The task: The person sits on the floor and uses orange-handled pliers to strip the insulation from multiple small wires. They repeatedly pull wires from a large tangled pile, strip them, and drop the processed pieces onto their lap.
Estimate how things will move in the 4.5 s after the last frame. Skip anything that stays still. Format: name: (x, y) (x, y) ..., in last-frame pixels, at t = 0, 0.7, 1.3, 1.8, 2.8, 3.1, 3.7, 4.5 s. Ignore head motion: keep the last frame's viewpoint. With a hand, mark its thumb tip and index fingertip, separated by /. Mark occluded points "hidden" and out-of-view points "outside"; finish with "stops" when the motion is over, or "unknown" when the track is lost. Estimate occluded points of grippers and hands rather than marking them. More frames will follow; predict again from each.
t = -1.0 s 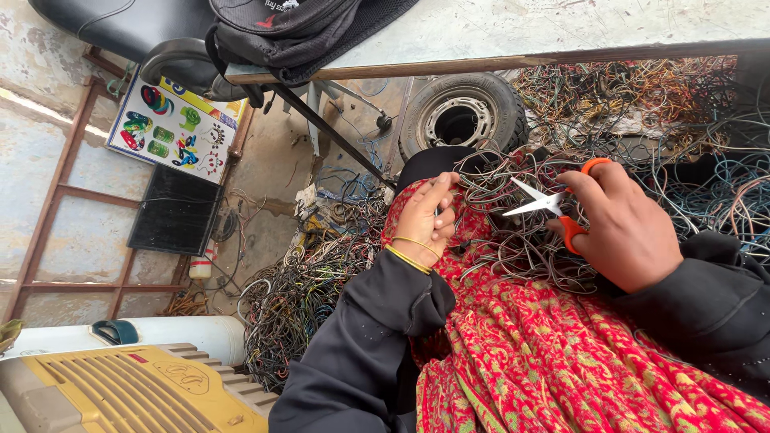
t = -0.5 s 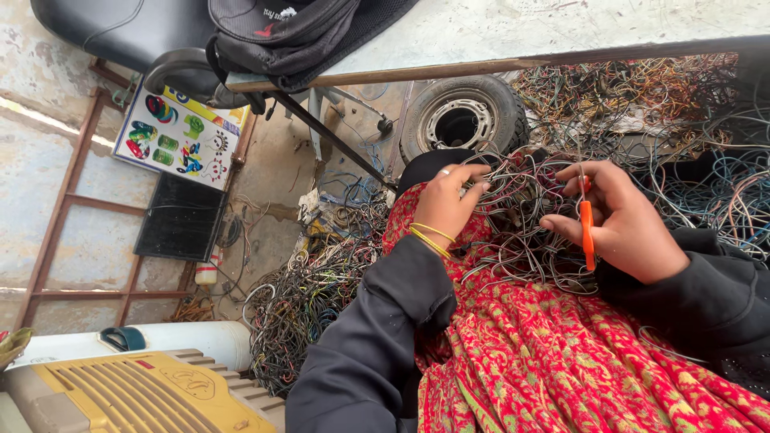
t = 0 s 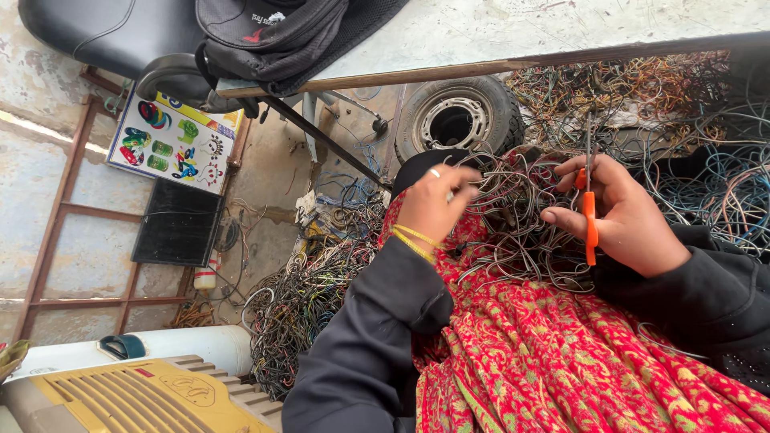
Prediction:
orange-handled scissors: (588, 198) (591, 200) (531, 253) (538, 254) (527, 249) (524, 245) stops
tangled bunch of grey and white wires: (520, 216) (525, 218) (515, 199) (512, 204) (504, 209) (501, 209) stops
left hand: (477, 192)/(478, 182) (500, 207)/(505, 197) (443, 181)/(457, 180) (489, 213)/(502, 211) (485, 227)/(498, 229) (477, 226)/(490, 230) (472, 232)/(485, 230) (462, 223)/(466, 211)
right hand: (550, 218)/(561, 175) (550, 220)/(559, 178) (519, 291)/(517, 230) (510, 287)/(522, 214) (505, 280)/(525, 228) (509, 266)/(528, 236) (522, 249)/(534, 237) (511, 276)/(518, 227)

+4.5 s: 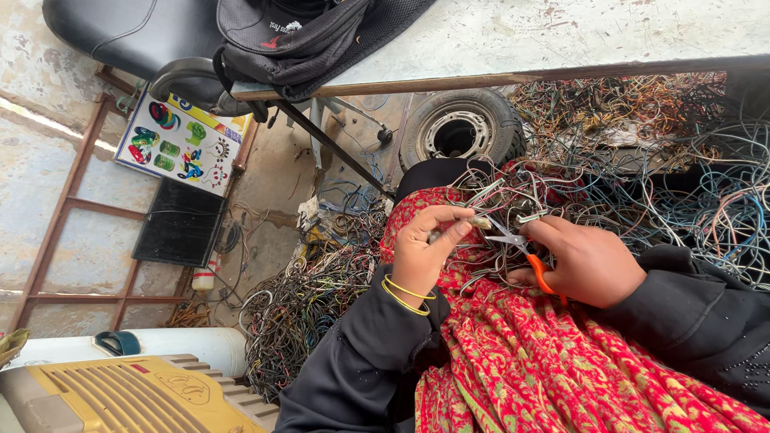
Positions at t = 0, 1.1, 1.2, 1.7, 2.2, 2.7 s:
orange-handled scissors: (526, 249) (525, 269) (525, 268) (524, 270) (523, 283) (522, 275)
left hand: (468, 227)/(471, 215) (475, 232)/(478, 224) (483, 238)/(486, 231) (490, 250)/(490, 241) (490, 266)/(489, 259) (474, 242)/(489, 241)
right hand: (514, 281)/(522, 233) (507, 307)/(511, 272) (510, 306)/(510, 276) (508, 304)/(525, 297) (513, 322)/(519, 303) (504, 305)/(525, 291)

